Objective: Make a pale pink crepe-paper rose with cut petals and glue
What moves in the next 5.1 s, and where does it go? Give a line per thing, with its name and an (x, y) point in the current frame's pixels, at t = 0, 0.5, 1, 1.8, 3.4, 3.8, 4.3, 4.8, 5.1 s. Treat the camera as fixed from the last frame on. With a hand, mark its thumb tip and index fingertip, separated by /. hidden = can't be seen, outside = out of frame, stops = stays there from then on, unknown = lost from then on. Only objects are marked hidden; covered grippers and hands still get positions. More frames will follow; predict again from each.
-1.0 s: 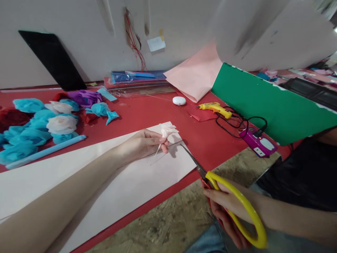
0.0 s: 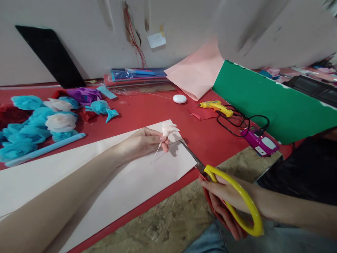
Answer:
pale pink crepe-paper rose on wire stem: (168, 131) (168, 131) (169, 132) (175, 153) (170, 133) (181, 145) (190, 177) (190, 172) (183, 158)
scissors with yellow and red handles: (205, 171) (206, 172) (207, 172) (207, 172) (220, 173) (219, 133) (217, 133) (221, 129) (219, 133)
left hand: (168, 140)/(168, 147) (168, 139)/(168, 147) (168, 140)/(168, 146) (171, 165)/(171, 175) (168, 141)/(167, 152) (175, 156)/(177, 167) (188, 184)/(184, 202) (190, 176)/(186, 199) (180, 163)/(179, 186)
right hand: (201, 183)/(214, 206) (209, 196)/(213, 212) (212, 198)/(212, 210) (211, 194)/(217, 216) (234, 197)/(240, 209) (220, 145)/(214, 139) (226, 139)/(218, 139) (231, 134)/(232, 136) (230, 136)/(225, 141)

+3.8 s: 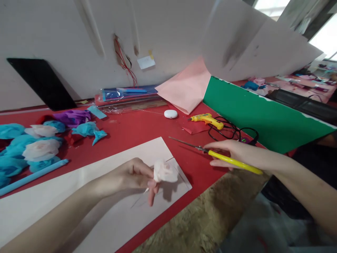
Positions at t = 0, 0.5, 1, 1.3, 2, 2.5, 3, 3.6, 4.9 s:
pale pink crepe-paper rose on wire stem: (165, 171) (175, 210) (173, 206) (166, 188) (168, 194) (168, 192) (168, 191) (168, 192) (166, 186)
scissors with yellow and red handles: (207, 151) (207, 150) (210, 145) (209, 150) (204, 146) (203, 144) (203, 144) (208, 142) (210, 144)
left hand: (157, 185)/(160, 198) (170, 222)/(167, 244) (170, 214)/(168, 242) (160, 198)/(161, 224) (165, 202)/(164, 228) (163, 203)/(161, 224) (164, 201)/(163, 222) (164, 204)/(162, 221) (165, 199)/(163, 214)
right hand: (208, 165)/(203, 156) (216, 156)/(208, 157) (220, 151)/(222, 152) (219, 154)/(216, 158) (214, 153)/(210, 154) (214, 155)/(204, 152) (214, 153)/(200, 148) (222, 150)/(206, 149) (218, 152)/(217, 152)

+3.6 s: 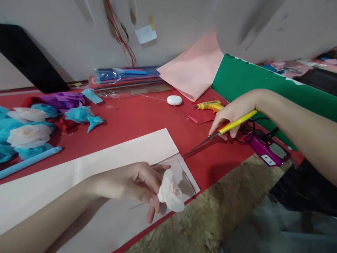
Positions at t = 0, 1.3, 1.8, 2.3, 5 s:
pale pink crepe-paper rose on wire stem: (171, 191) (169, 185) (169, 185) (170, 184) (169, 182)
scissors with yellow and red handles: (218, 133) (220, 136) (211, 136) (211, 135) hidden
left hand: (165, 207)/(163, 226) (168, 201)/(165, 218) (164, 198)/(163, 215) (166, 200)/(160, 216) (160, 202)/(160, 219)
right hand: (235, 144)/(214, 142) (230, 146)/(229, 145) (221, 146)/(211, 144) (221, 145)/(211, 143) unknown

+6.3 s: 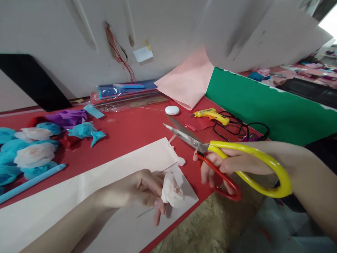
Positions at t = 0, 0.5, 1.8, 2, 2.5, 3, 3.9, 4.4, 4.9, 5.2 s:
pale pink crepe-paper rose on wire stem: (172, 190) (173, 189) (172, 188) (172, 187) (173, 187) (172, 182) (172, 184) (116, 145) (79, 157) (40, 129)
scissors with yellow and red handles: (206, 148) (185, 126) (144, 123) stops
narrow pale pink crepe-paper strip: (178, 157) (178, 157) (177, 156) (179, 156) (191, 168) (191, 169) (199, 163) (141, 155) hidden hidden
left hand: (166, 209)/(166, 225) (168, 207)/(167, 223) (167, 202)/(170, 220) (173, 201)/(172, 221) (172, 199)/(172, 220) (170, 194)/(173, 212) (170, 195)/(170, 219) (106, 171)/(118, 186) (72, 186)/(85, 198) (46, 156)/(56, 173)
right hand: (212, 166)/(207, 176) (185, 133)/(188, 129) (177, 145)/(171, 147) (176, 149)/(174, 152) (204, 170)/(206, 174) (208, 169)/(207, 177) (210, 161)/(212, 168) (167, 152)/(168, 154) (111, 149)/(122, 151) (127, 157)/(125, 154)

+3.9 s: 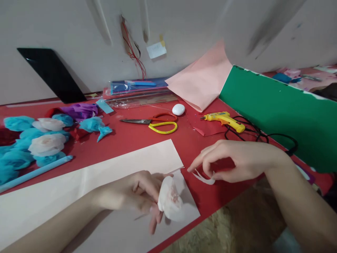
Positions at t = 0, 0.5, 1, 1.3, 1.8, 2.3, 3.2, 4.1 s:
pale pink crepe-paper rose on wire stem: (170, 199) (109, 151) (66, 162) (29, 128) hidden hidden (20, 118) hidden
large folded pale pink crepe-paper sheet: (94, 183) (94, 183) (94, 183) (94, 183) (65, 229) hidden hidden hidden
left hand: (166, 215)/(163, 241) (89, 185)/(107, 198) (53, 197)/(66, 211) (31, 158)/(39, 178) unknown
right hand: (217, 176)/(219, 186) (166, 167)/(167, 169) (102, 157)/(115, 159) (124, 162)/(124, 157) (121, 235)/(120, 189) unknown

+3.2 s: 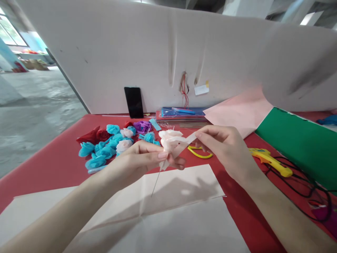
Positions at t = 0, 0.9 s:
pale pink crepe-paper rose on wire stem: (172, 142) (146, 124)
narrow pale pink crepe-paper strip: (185, 142) (159, 144)
left hand: (169, 154)/(171, 167) (145, 140)/(144, 151)
right hand: (196, 134)/(195, 146) (192, 149)/(190, 143)

